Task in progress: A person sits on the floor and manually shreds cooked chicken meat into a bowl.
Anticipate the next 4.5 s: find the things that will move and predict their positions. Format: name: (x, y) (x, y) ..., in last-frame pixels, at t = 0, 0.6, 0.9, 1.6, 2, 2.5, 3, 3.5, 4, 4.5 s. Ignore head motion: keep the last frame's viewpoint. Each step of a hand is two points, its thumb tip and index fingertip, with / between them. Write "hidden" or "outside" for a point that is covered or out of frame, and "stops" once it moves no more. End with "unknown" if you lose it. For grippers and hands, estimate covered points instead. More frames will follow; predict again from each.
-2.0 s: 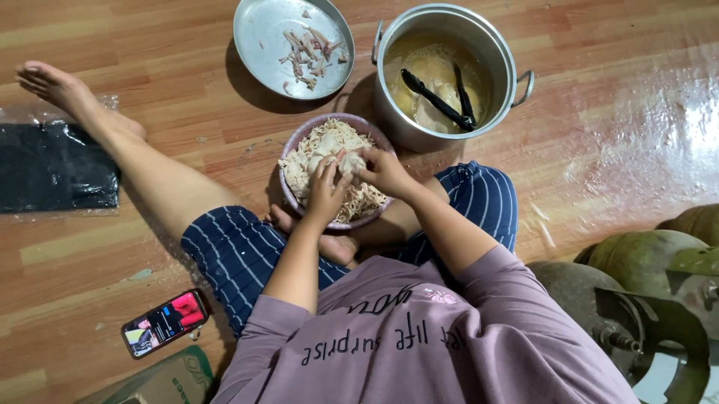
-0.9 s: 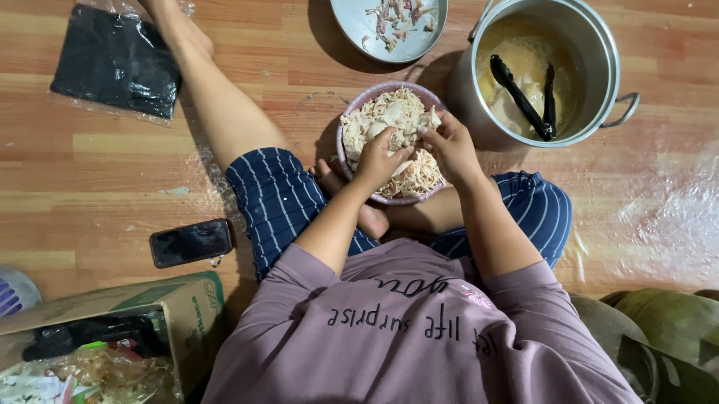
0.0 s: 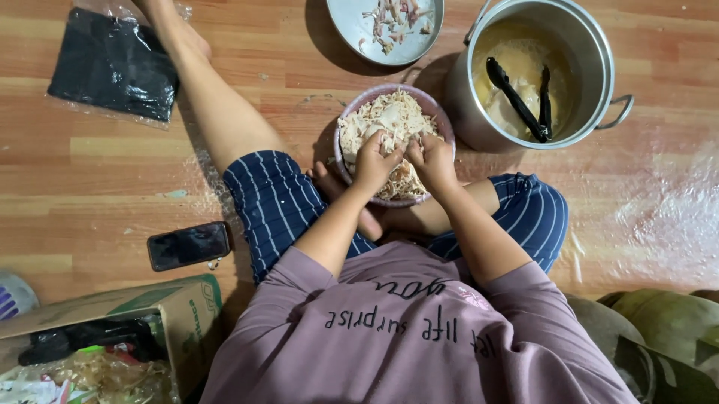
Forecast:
piece of cooked chicken: (394, 143) (399, 135) (401, 126) (406, 126) (399, 134) (405, 131) (402, 130) (399, 134) (389, 129) (395, 130)
left hand: (403, 151)/(396, 144) (405, 149)/(398, 140) (398, 133)/(393, 112) (403, 133)/(394, 118) (395, 133)/(393, 123) (405, 136)/(397, 124) (397, 131)/(394, 126) (402, 138)/(397, 132) (397, 138)/(374, 117) (401, 139)/(394, 125)
right hand: (409, 146)/(416, 153) (406, 138)/(413, 137) (418, 148)/(409, 112) (420, 130)/(422, 126) (435, 126)/(429, 115) (424, 129)/(419, 121) (419, 129)/(417, 125) (412, 138)/(414, 132) (432, 78)/(431, 74) (408, 135)/(410, 130)

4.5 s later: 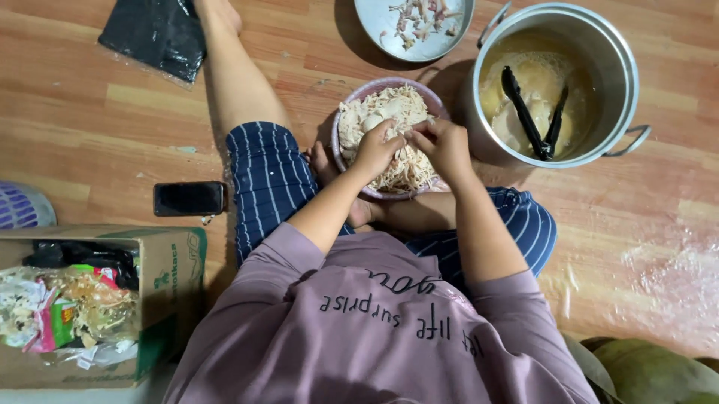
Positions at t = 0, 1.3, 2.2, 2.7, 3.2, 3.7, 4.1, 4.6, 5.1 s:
left hand: (402, 142)/(399, 128) (408, 141)/(399, 124) (400, 147)/(394, 125) (393, 133)/(388, 124) (407, 134)/(401, 123) (404, 133)/(396, 120) (400, 138)/(391, 124) (396, 129)/(382, 116) (395, 144)/(393, 123)
right hand: (408, 138)/(411, 133) (420, 141)/(415, 137) (408, 146)/(408, 135) (405, 137)/(408, 128) (409, 138)/(413, 132) (422, 130)/(419, 123) (419, 132)/(419, 127) (422, 131)/(421, 129) (417, 136)/(414, 125)

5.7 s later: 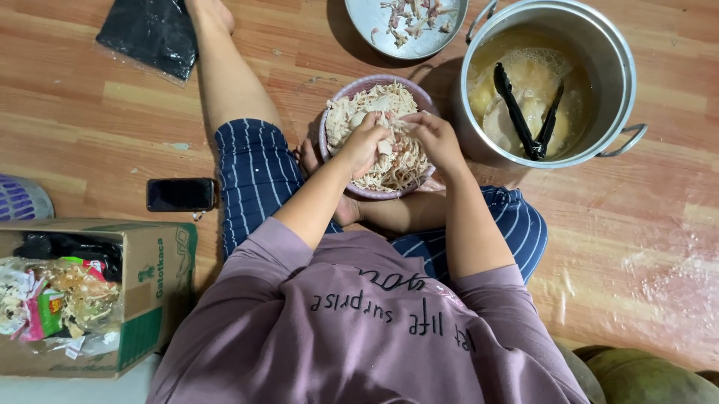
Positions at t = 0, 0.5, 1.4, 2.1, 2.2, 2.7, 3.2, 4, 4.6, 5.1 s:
piece of cooked chicken: (388, 129) (388, 122) (392, 133) (388, 124) (385, 123) (386, 127) (388, 124) (394, 134) (386, 128) (387, 150)
left hand: (388, 129)/(388, 116) (393, 131)/(394, 111) (391, 143)/(388, 128) (395, 125)/(388, 114) (393, 123)/(386, 117) (394, 126)/(385, 122) (392, 121)/(390, 123) (402, 135)/(396, 133) (390, 127)/(385, 129) (391, 151)/(392, 144)
right hand: (411, 130)/(403, 125) (399, 133)/(399, 126) (398, 138)/(399, 128) (404, 125)/(401, 118) (398, 128)/(396, 119) (403, 135)/(401, 125) (406, 134)/(403, 122) (411, 141)/(412, 137) (395, 137)/(403, 125) (449, 29)/(452, 7)

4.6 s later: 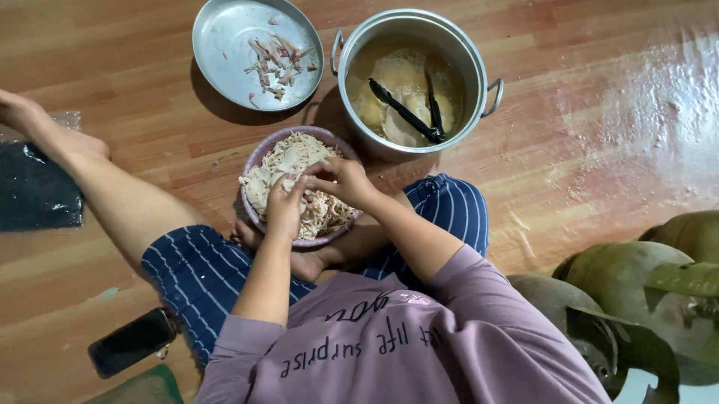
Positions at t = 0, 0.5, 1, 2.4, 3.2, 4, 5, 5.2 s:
piece of cooked chicken: (294, 182) (305, 198) (298, 185) (307, 188) (322, 179) (328, 176) (322, 185) (316, 184)
left hand: (298, 179)/(294, 182) (309, 198)/(306, 190) (303, 186)/(298, 185) (309, 184)/(307, 179) (319, 198)/(316, 173) (321, 193)/(321, 179) (314, 184)/(316, 180) (316, 181)/(312, 176)
right hand: (308, 187)/(308, 173) (309, 84)/(302, 66) (314, 194)/(314, 183) (318, 190)/(319, 187) (328, 192)/(331, 175) (332, 178)/(334, 173) (329, 190)/(329, 179) (322, 187)/(320, 177)

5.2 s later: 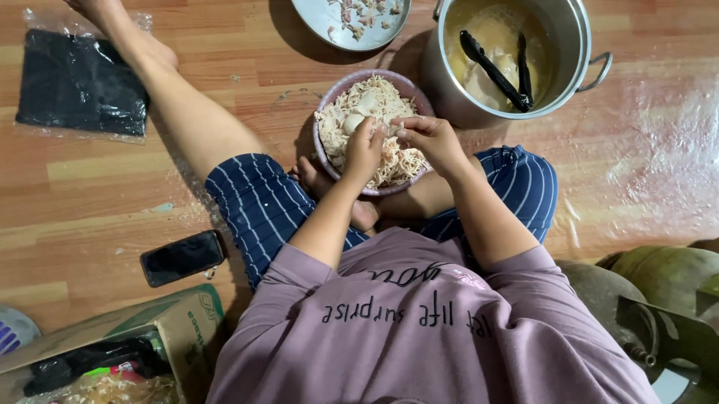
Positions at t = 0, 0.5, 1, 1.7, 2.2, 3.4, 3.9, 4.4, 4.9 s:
piece of cooked chicken: (389, 130) (390, 134) (384, 132) (388, 130) (394, 132) (410, 124) (405, 128) (391, 125) (398, 135)
left hand: (388, 128)/(384, 122) (386, 133)/(387, 128) (383, 131)/(381, 124) (389, 133)/(387, 124) (398, 137)/(390, 125) (413, 122)/(406, 114) (407, 125)/(394, 114) (398, 126)/(390, 117) (400, 127)/(390, 127)
right hand: (398, 134)/(397, 124) (398, 144)/(397, 139) (397, 135)/(399, 135) (403, 138)/(402, 130) (408, 136)/(406, 126) (423, 128)/(425, 124) (418, 129)/(419, 124) (429, 125)/(429, 115) (414, 131)/(413, 126)

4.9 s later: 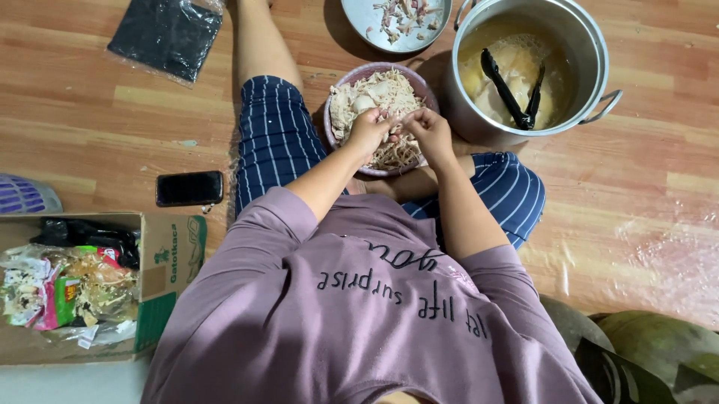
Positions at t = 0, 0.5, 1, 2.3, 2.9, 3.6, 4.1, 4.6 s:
left hand: (392, 117)/(385, 116) (400, 120)/(389, 119) (398, 124)/(392, 120) (397, 122)/(393, 118) (394, 117)/(391, 114) (398, 123)/(396, 121) (387, 108)/(388, 112) (400, 128)/(401, 103)

